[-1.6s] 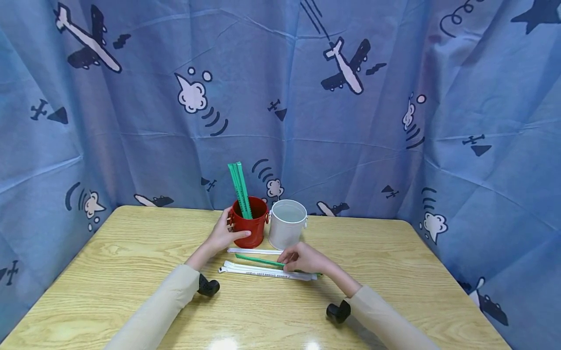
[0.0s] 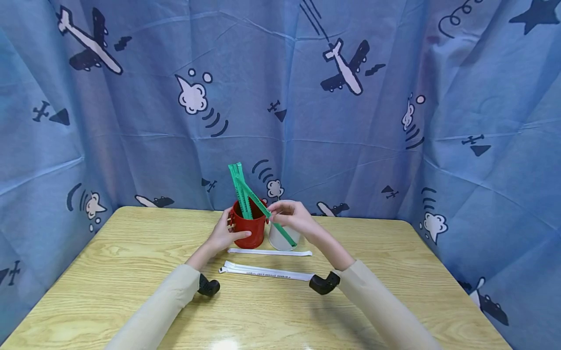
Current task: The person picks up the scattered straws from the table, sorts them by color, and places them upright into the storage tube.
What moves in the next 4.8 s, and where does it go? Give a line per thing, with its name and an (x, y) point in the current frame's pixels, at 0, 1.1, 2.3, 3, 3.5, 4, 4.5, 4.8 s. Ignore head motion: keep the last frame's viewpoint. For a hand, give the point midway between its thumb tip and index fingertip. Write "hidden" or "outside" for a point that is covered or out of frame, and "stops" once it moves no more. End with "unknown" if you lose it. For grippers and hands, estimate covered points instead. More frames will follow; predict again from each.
green wrapped straw: (266, 211) (266, 167) (248, 193) stops
left hand: (253, 217) (253, 217) (252, 217) (253, 217) (253, 217) (251, 218) (247, 224) (245, 228)
right hand: (279, 214) (276, 173) (262, 199) (262, 200) (259, 203) (280, 206) (299, 209) (304, 211)

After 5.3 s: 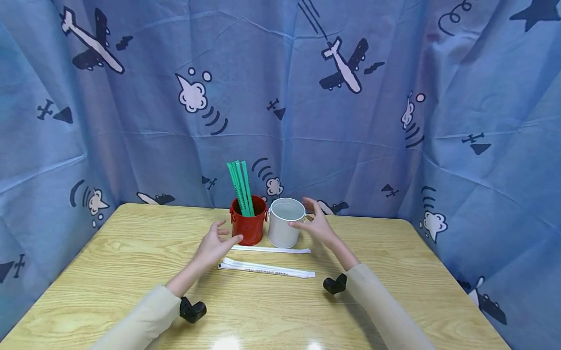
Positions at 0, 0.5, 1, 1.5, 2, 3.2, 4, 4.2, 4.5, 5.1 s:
white wrapped straw with print: (266, 272) (266, 272) (266, 272) (266, 272) (267, 271) (267, 257) (274, 227) (279, 220) (285, 202) (279, 170)
left hand: (242, 228) (258, 243) (275, 260) (276, 269) (276, 269) (271, 260) (283, 230) (288, 223) (293, 207) (289, 176)

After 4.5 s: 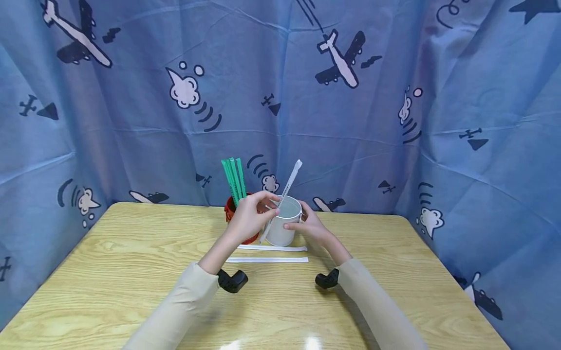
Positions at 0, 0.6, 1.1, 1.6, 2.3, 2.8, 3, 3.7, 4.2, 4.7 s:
white wrapped straw with print: (280, 200) (275, 167) (279, 185) (283, 199) (295, 203) stops
left hand: (289, 205) (284, 174) (288, 187) (292, 198) (288, 208) (278, 239) (274, 246) (270, 259) stops

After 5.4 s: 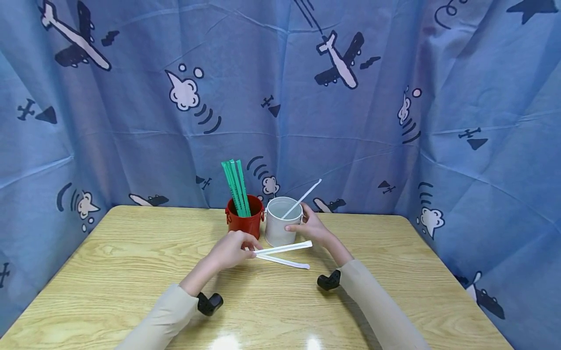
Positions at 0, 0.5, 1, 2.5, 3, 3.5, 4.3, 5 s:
white wrapped straw: (266, 252) (276, 225) (287, 192) (290, 189) (302, 210) stops
left hand: (268, 251) (283, 228) (294, 196) (296, 193) (298, 201) (296, 203) (288, 222) (285, 253)

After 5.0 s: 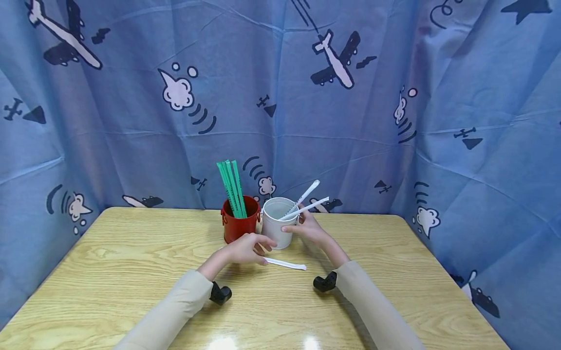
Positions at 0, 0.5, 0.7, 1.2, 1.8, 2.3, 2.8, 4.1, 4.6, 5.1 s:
white wrapped straw: (267, 261) (263, 265) (262, 265) (259, 268) (258, 262) (260, 249) (268, 235) (272, 171) (277, 179) (285, 197)
left hand: (281, 254) (275, 259) (275, 261) (271, 266) (269, 261) (272, 247) (281, 233) (280, 172) (287, 177) (296, 193)

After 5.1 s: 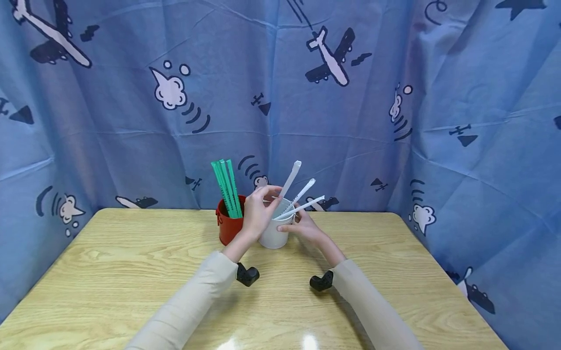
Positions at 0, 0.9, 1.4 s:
left hand: (292, 192) (290, 196) (276, 199)

